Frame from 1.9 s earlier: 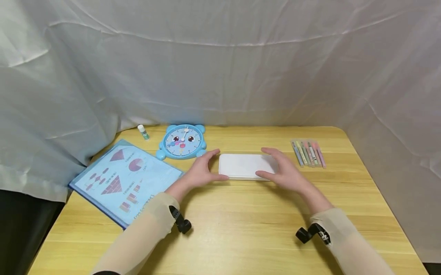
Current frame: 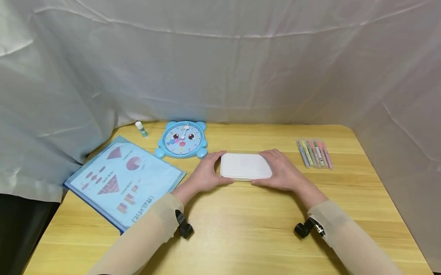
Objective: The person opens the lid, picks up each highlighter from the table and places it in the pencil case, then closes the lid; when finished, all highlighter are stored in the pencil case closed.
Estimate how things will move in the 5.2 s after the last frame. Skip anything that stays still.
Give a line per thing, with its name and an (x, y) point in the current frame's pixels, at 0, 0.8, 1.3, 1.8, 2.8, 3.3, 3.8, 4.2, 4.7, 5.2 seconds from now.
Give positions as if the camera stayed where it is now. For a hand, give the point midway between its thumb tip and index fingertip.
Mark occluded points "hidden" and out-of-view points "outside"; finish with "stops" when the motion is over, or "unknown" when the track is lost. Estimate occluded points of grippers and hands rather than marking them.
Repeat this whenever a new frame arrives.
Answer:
white hinged pencil case: (250, 167) (251, 167) (252, 167) (252, 164) (253, 159) stops
right hand: (256, 168) (257, 164) (264, 157) (270, 147) (276, 135) stops

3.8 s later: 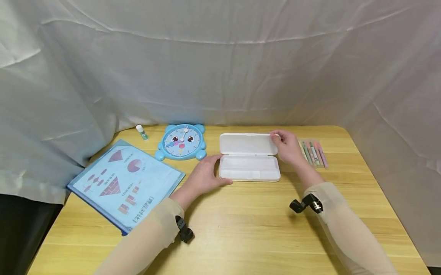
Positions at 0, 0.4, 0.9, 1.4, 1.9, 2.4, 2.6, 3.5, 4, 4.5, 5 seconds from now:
right hand: (271, 134) (271, 135) (271, 135) (271, 136) (271, 135) (276, 134) (283, 135) (303, 148) (301, 157) (298, 160) (298, 160)

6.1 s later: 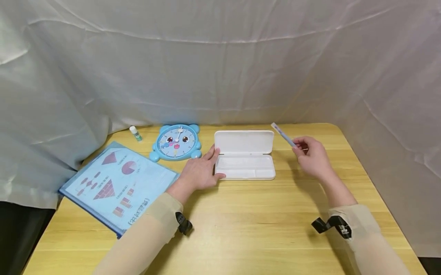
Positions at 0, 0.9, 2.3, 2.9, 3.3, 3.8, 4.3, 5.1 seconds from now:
blue highlighter: (285, 136) (252, 153) (241, 165) stops
right hand: (293, 145) (261, 155) (252, 163) (255, 160) (267, 152) (284, 147) (300, 147) (298, 158)

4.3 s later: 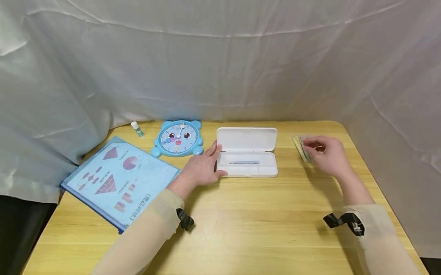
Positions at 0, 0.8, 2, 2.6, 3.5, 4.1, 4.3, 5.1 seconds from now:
yellow highlighter: (300, 149) (299, 148) (292, 145) (295, 135) (265, 142) (247, 158) stops
right hand: (304, 145) (301, 156) (301, 151) (304, 142) (275, 146) (255, 157) (254, 158) (260, 156)

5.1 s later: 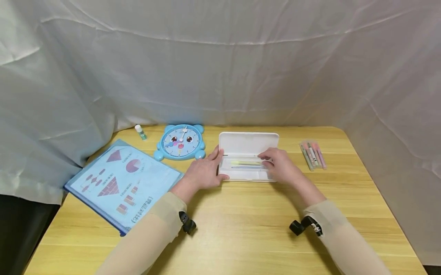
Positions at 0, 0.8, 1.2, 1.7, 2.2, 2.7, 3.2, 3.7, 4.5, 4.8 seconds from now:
gray-green highlighter: (306, 157) (306, 157) (306, 157) (306, 157) (300, 156) (300, 146) (298, 133) (270, 142) (245, 164) (245, 164)
right hand: (262, 160) (301, 154) (310, 158) (308, 163) (307, 164) (308, 153) (305, 142) (281, 148) (256, 163) (255, 164)

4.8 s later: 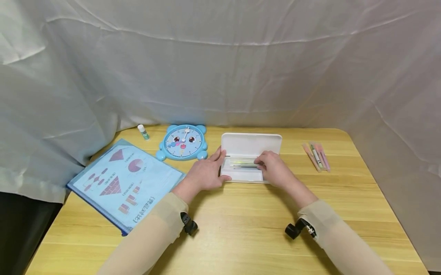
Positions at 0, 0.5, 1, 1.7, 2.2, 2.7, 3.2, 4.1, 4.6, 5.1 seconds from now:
peach-orange highlighter: (311, 157) (311, 157) (311, 157) (311, 157) (311, 157) (308, 158) (305, 151) (284, 143) (264, 151) (249, 159)
right hand: (258, 165) (263, 162) (284, 155) (315, 156) (316, 164) (314, 166) (312, 160) (293, 150) (272, 154) (259, 161)

